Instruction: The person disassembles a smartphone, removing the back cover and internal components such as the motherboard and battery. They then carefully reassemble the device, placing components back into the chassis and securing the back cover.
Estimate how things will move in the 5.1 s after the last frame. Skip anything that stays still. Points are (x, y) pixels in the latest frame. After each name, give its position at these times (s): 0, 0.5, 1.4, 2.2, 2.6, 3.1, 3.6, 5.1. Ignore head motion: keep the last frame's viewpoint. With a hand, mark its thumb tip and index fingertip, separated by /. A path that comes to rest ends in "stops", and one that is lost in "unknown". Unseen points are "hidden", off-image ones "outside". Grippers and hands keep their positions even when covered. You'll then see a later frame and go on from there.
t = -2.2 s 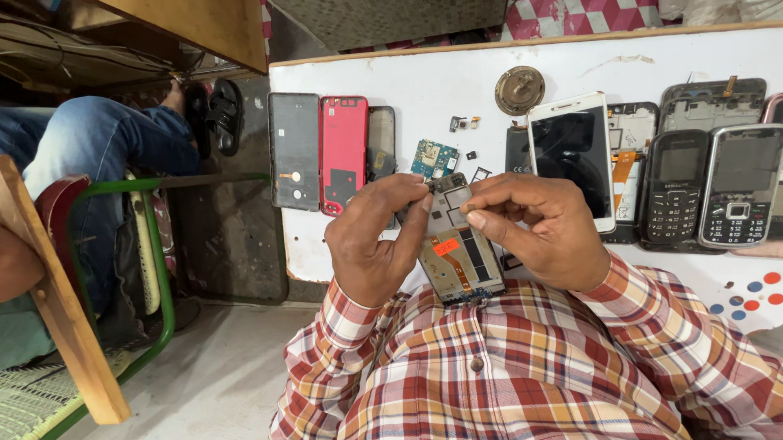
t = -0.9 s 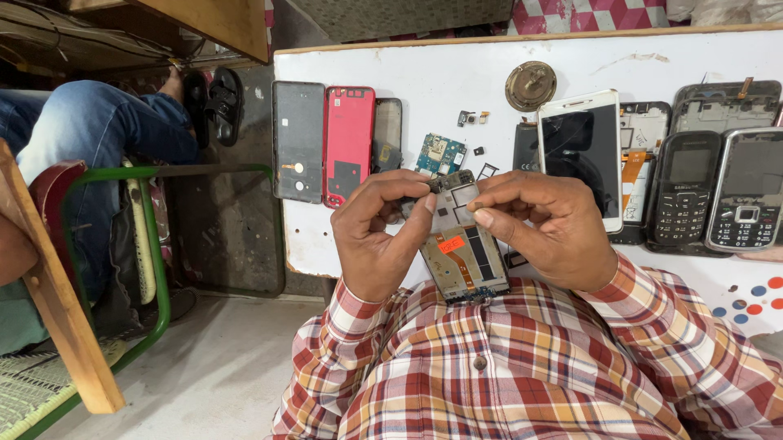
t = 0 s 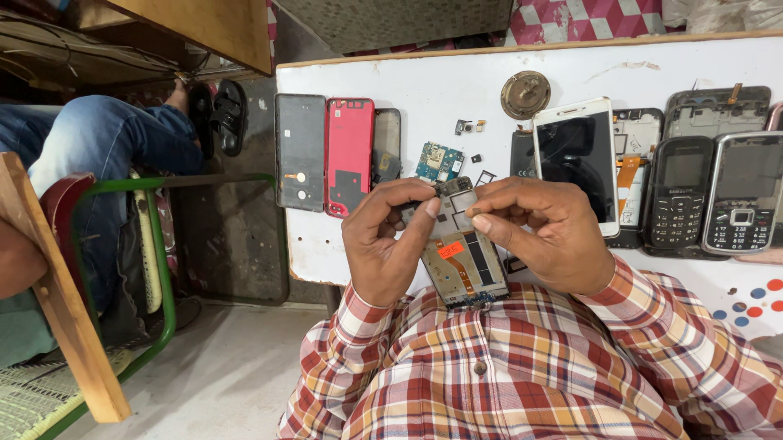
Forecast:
left hand: (433, 207)/(428, 194) (434, 210)/(428, 193) (427, 207)/(420, 188) (432, 203)/(428, 190) (432, 200)/(432, 192) (428, 198)/(429, 185) (437, 210)/(432, 192) (432, 195)/(441, 184)

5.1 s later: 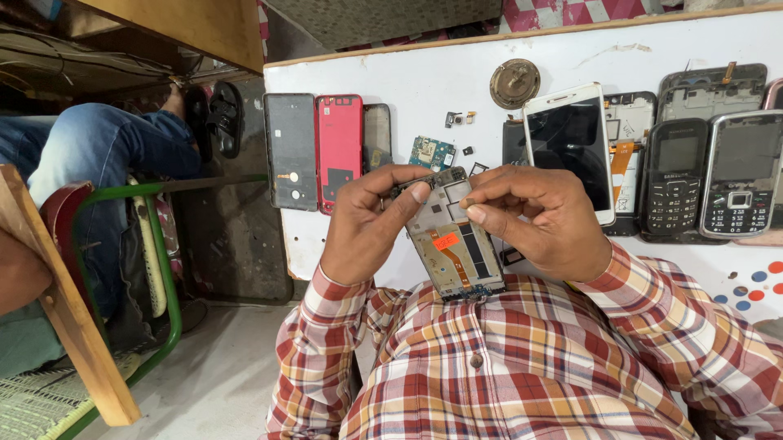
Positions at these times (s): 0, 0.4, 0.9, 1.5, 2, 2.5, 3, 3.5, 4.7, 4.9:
small thin metal pry blade: (458, 203) (459, 201) (458, 200) (458, 204) (457, 208) (460, 208) (460, 212) (459, 210) (481, 196) (467, 207)
left hand: (422, 190)/(431, 179) (426, 187)/(425, 174) (435, 207)/(425, 165) (427, 201)/(415, 175) (420, 196)/(421, 179) (420, 206)/(405, 178) (419, 198)/(411, 186) (420, 194)/(422, 187) (429, 186)/(433, 187) (425, 185)/(425, 188)

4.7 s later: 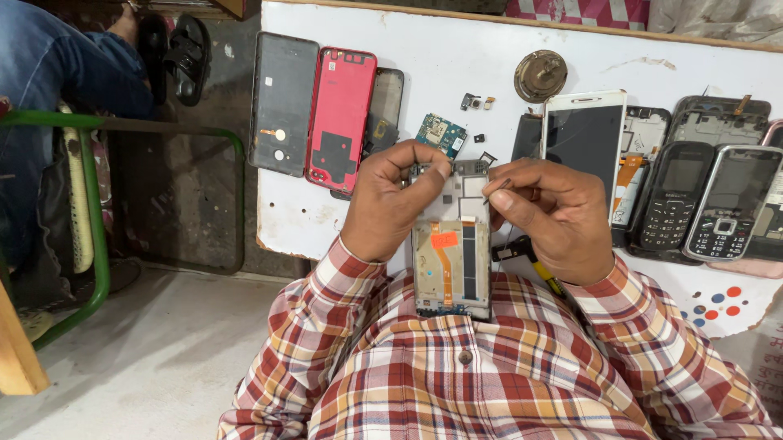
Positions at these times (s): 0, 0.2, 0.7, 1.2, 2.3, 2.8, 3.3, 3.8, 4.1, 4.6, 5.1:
opened smartphone chassis with orange sticker: (450, 237) (448, 236) (457, 234) (458, 233) (457, 231) (486, 227) (474, 208) (456, 219) (450, 215) (435, 224) (443, 224)
small thin metal pry blade: (499, 188) (483, 198) (502, 180) (495, 178) (497, 178) (545, 155) (497, 192) (482, 206) (477, 209) (464, 239) (529, 194)
left hand: (444, 170)/(447, 173) (442, 168)/(441, 172) (415, 150)/(451, 149) (414, 146)/(447, 149) (441, 165)/(443, 170) (428, 152)/(450, 149) (420, 166)/(424, 161) (420, 187)/(421, 173) (433, 200)/(422, 174) (425, 200)/(422, 184) (446, 199)/(442, 175)
right hand: (499, 195)/(490, 189) (491, 210)/(484, 201) (509, 187)/(499, 182) (507, 177)/(497, 177) (500, 188)/(492, 183) (550, 159)/(542, 160) (501, 202)/(492, 194) (490, 216)/(481, 208) (486, 220)/(482, 209) (469, 248)/(468, 237) (537, 195)/(553, 184)

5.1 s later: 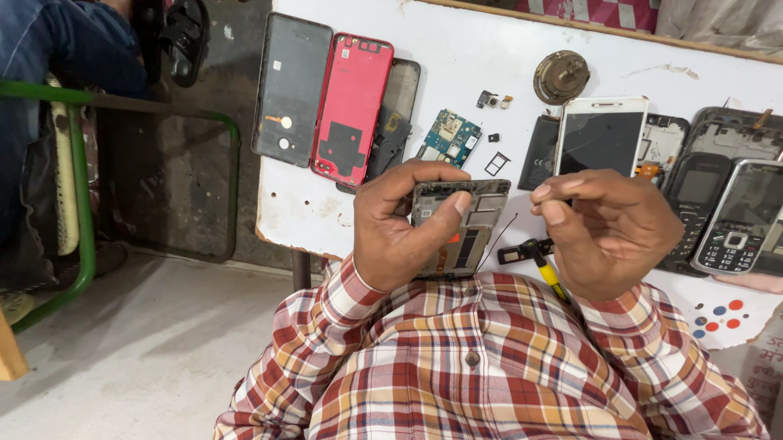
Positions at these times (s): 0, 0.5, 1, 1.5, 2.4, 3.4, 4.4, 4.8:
opened smartphone chassis with orange sticker: (456, 227) (462, 221) (447, 224) (463, 220) (459, 216) (458, 181) (461, 214) (453, 222)
small thin metal pry blade: (544, 202) (532, 196) (531, 190) (527, 178) hidden hidden hidden hidden
left hand: (461, 202)/(458, 178) (467, 196)/(467, 178) (432, 166)/(438, 153) (442, 168)/(449, 129) (417, 150)/(438, 126) (411, 150)/(434, 113) (411, 160)/(430, 135) (416, 182)/(418, 161)
right hand: (553, 203)/(569, 192) (547, 195)/(567, 186) (545, 191)/(571, 178) (536, 177)/(535, 171) (504, 193)/(496, 196) (481, 218)/(498, 212) (504, 198)/(499, 196) (494, 216)/(497, 213)

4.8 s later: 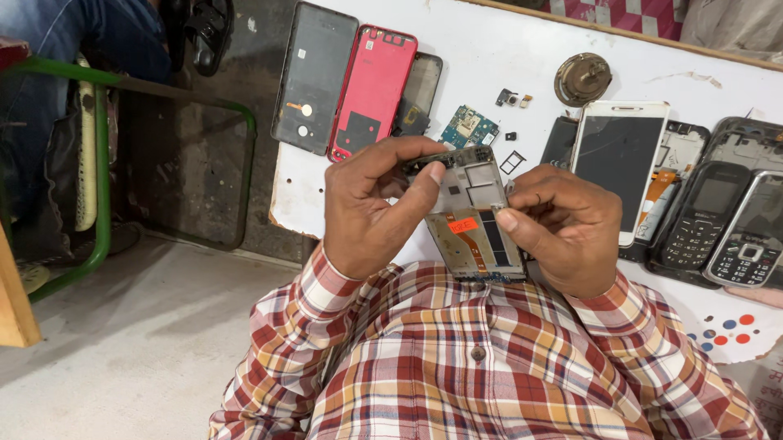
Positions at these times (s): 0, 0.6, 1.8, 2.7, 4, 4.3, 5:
opened smartphone chassis with orange sticker: (466, 216) (459, 223) (440, 227) (458, 233) (460, 239) (458, 241) (452, 239)
left hand: (432, 173)/(435, 152) (440, 186)/(435, 165) (425, 194)/(431, 178) (460, 201)/(459, 181) (472, 211)/(470, 198) (468, 207)/(470, 198) (465, 205)/(468, 194)
right hand: (506, 214)/(509, 211) (499, 218)/(501, 213) (482, 231)/(485, 228) (546, 203)/(573, 179) (492, 225)/(495, 228) (493, 209)/(492, 210) (485, 212)/(478, 218)

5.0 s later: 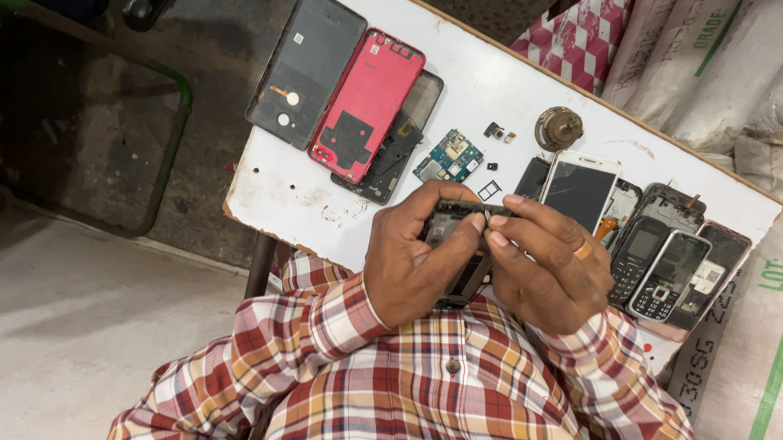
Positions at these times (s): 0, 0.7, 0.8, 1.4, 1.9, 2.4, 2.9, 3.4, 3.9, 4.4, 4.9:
opened smartphone chassis with orange sticker: (458, 251) (460, 252) (461, 252) (463, 254) (464, 254) (468, 254) stops
small thin metal pry blade: (488, 220) (496, 211) (497, 213) (493, 222) (499, 211) (501, 209) (504, 219) (495, 216) (501, 215) (498, 218) (508, 213)
right hand: (487, 228)/(490, 233) (507, 221)/(517, 209) (506, 222)/(515, 211) (502, 224)/(501, 225) (511, 219)/(518, 211) (520, 208)/(518, 198) (507, 233)/(515, 230) (505, 225)/(515, 224) (521, 219)/(520, 210) (506, 224)/(509, 222) (528, 220)/(525, 210)

